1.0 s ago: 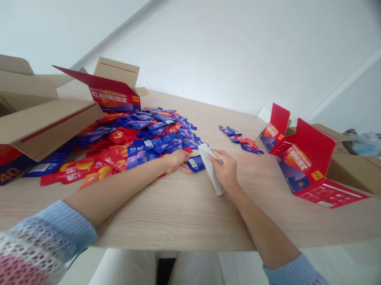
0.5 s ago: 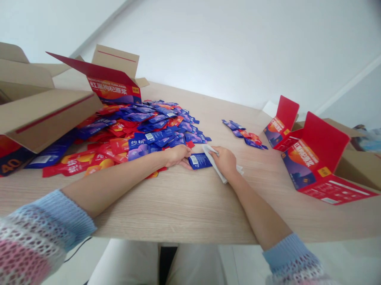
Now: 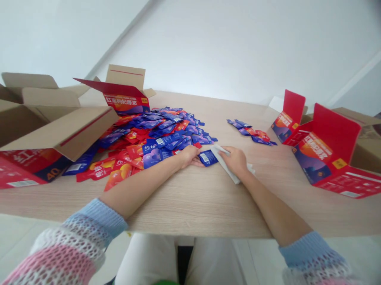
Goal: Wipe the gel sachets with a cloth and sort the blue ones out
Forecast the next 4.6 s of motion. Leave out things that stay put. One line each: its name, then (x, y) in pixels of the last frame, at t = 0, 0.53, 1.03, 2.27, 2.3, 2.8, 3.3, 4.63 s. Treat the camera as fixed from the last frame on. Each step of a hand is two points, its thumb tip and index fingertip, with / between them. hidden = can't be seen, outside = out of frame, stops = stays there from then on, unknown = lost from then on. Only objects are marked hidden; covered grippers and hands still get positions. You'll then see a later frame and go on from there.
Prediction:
white cloth: (226, 165) (218, 172) (236, 161) (231, 163) (229, 164) (213, 177) (243, 167) (227, 161)
right hand: (221, 151)/(219, 147) (209, 164)/(204, 160) (231, 149)/(230, 145) (226, 150)/(222, 146) (224, 151)/(220, 147) (203, 163)/(201, 151) (219, 155)/(216, 152) (224, 148)/(217, 142)

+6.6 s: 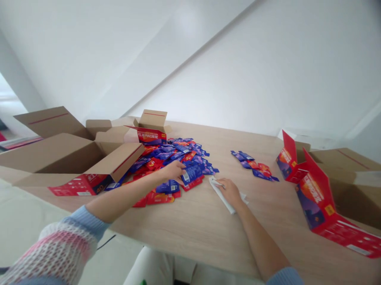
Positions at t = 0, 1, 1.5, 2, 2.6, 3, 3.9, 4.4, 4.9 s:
white cloth: (223, 196) (224, 195) (224, 195) (224, 196) (223, 195) (236, 178) (251, 185) (220, 209) (224, 194)
blue gel sachet: (246, 165) (246, 165) (246, 165) (246, 165) (246, 165) (246, 165) (236, 180) (229, 192) (217, 196)
left hand: (187, 174)/(187, 175) (171, 154)/(167, 155) (181, 162)/(184, 158) (188, 165)/(190, 164) (192, 162)/(190, 161) (216, 160)/(215, 160) unknown
right hand: (217, 185)/(213, 182) (218, 184)/(215, 181) (219, 185)/(215, 181) (220, 185)/(216, 182) (219, 185)/(216, 181) (242, 172)/(237, 165) (261, 175)/(260, 171) (213, 193)/(207, 187) (222, 184)/(225, 182)

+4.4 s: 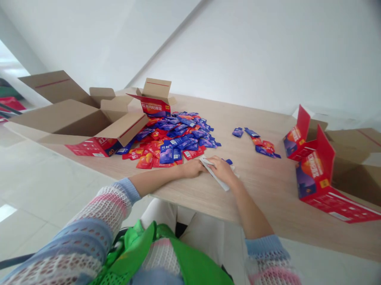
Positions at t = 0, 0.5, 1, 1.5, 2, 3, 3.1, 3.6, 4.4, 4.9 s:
white cloth: (217, 175) (222, 165) (233, 161) (222, 171) (225, 167) (232, 164) (232, 164) (223, 172) (228, 174) (230, 172)
blue gel sachet: (227, 162) (215, 165) (217, 162) (212, 164) (215, 158) (213, 153) (214, 154) (214, 155) (214, 172) (214, 171)
left hand: (200, 170)/(211, 174) (203, 169)/(210, 169) (205, 168)/(210, 169) (206, 169)/(208, 169) (203, 165)/(210, 158) (200, 165)/(206, 158) (202, 166)/(207, 155) (201, 165)/(210, 160) (206, 171)/(208, 171) (205, 171)/(206, 172)
right hand: (211, 162)/(206, 157) (221, 155)/(225, 154) (234, 152)/(235, 149) (216, 161)/(212, 159) (220, 157)/(218, 155) (229, 154)/(228, 150) (228, 153)/(228, 149) (218, 164)/(217, 163) (224, 171)/(219, 169) (224, 166)/(221, 163)

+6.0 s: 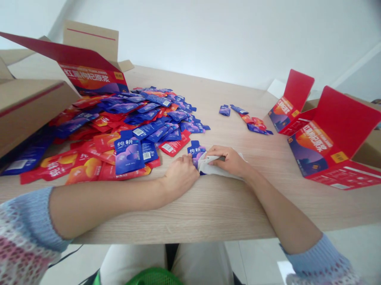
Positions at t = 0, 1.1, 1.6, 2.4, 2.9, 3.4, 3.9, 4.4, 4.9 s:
white cloth: (215, 169) (219, 160) (222, 181) (216, 158) (220, 161) (221, 170) (218, 167) (216, 170) (221, 158)
right hand: (209, 162)/(204, 159) (208, 146)/(204, 143) (207, 175)/(200, 171) (199, 156)/(196, 153) (211, 149)/(206, 150) (204, 159)/(197, 156) (206, 148)/(201, 143) (201, 159)/(194, 158) (211, 145)/(206, 140)

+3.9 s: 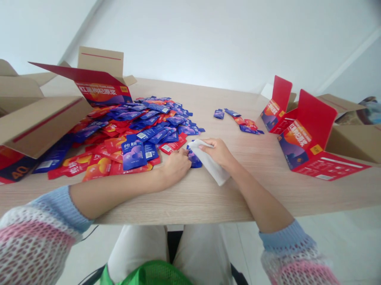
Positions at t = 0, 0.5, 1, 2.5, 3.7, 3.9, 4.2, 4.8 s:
white cloth: (210, 162) (208, 165) (213, 155) (199, 167) (201, 171) (209, 171) (225, 152) (200, 160)
blue gel sachet: (194, 158) (194, 156) (194, 155) (188, 161) (199, 151) (198, 153) (199, 151) (190, 159)
left hand: (184, 163)/(184, 164) (184, 166)/(183, 167) (184, 164)/(184, 166) (189, 153)/(192, 151) (186, 154)/(193, 151) (191, 154)/(194, 153) (190, 154)/(193, 152) (186, 156)/(194, 151)
right hand: (199, 146)/(195, 142) (194, 156)/(189, 155) (204, 144)/(199, 140) (191, 154)/(186, 149) (191, 167)/(185, 164) (200, 168)/(194, 166) (221, 147)/(219, 143) (196, 153)/(190, 150)

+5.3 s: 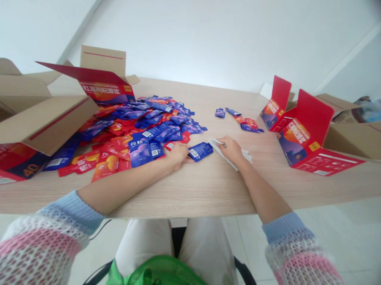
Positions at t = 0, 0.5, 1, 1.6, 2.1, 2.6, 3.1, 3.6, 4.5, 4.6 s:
white cloth: (225, 155) (206, 165) (229, 149) (217, 157) (213, 156) (238, 152) (215, 152) (219, 157) (219, 158) (223, 156)
right hand: (217, 144)/(212, 141) (200, 155)/(190, 153) (227, 137)/(224, 134) (209, 146)/(206, 143) (212, 146)/(205, 142) (214, 143)/(208, 142) (213, 141)/(211, 133) (212, 145)/(211, 142) (212, 145)/(211, 143) (216, 144)/(216, 142)

